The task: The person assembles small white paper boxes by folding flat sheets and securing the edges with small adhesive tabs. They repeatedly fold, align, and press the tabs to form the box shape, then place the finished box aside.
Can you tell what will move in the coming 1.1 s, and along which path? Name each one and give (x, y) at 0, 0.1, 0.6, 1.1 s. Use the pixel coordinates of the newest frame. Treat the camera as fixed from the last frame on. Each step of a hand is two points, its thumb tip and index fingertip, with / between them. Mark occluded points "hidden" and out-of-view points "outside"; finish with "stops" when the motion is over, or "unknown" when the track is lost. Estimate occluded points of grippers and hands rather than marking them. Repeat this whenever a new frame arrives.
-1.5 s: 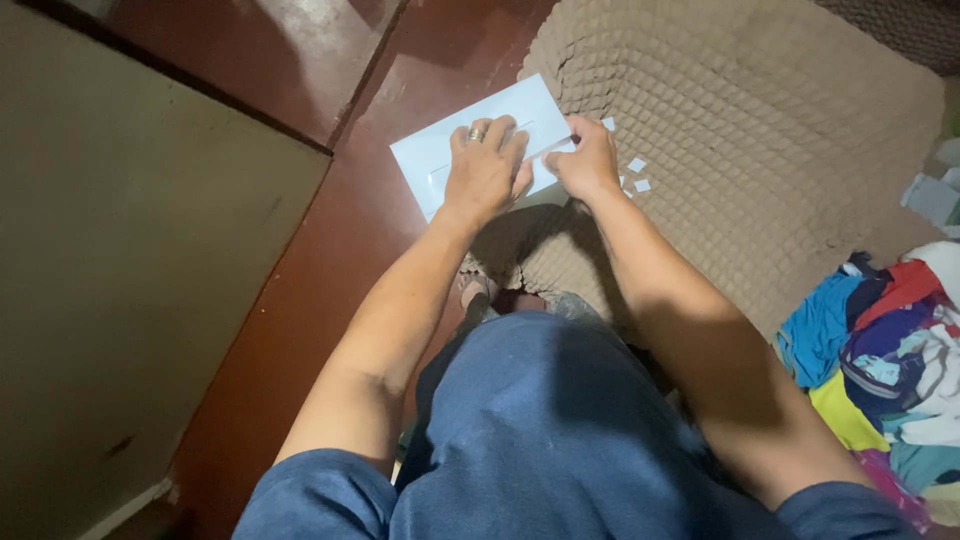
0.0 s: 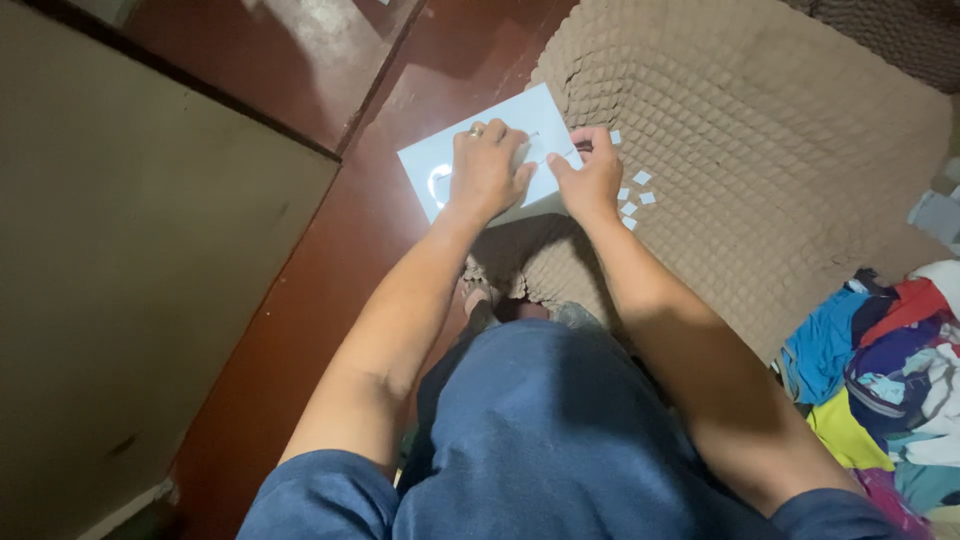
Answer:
white paper box: (487, 160) (488, 161) (500, 181) (421, 55)
left hand: (531, 168)/(526, 146) (534, 172)/(530, 165) (447, 169)/(417, 160) (303, 149)/(276, 106)
right hand: (549, 158)/(572, 139) (551, 158)/(573, 133) (547, 183)/(549, 156) (608, 18)/outside

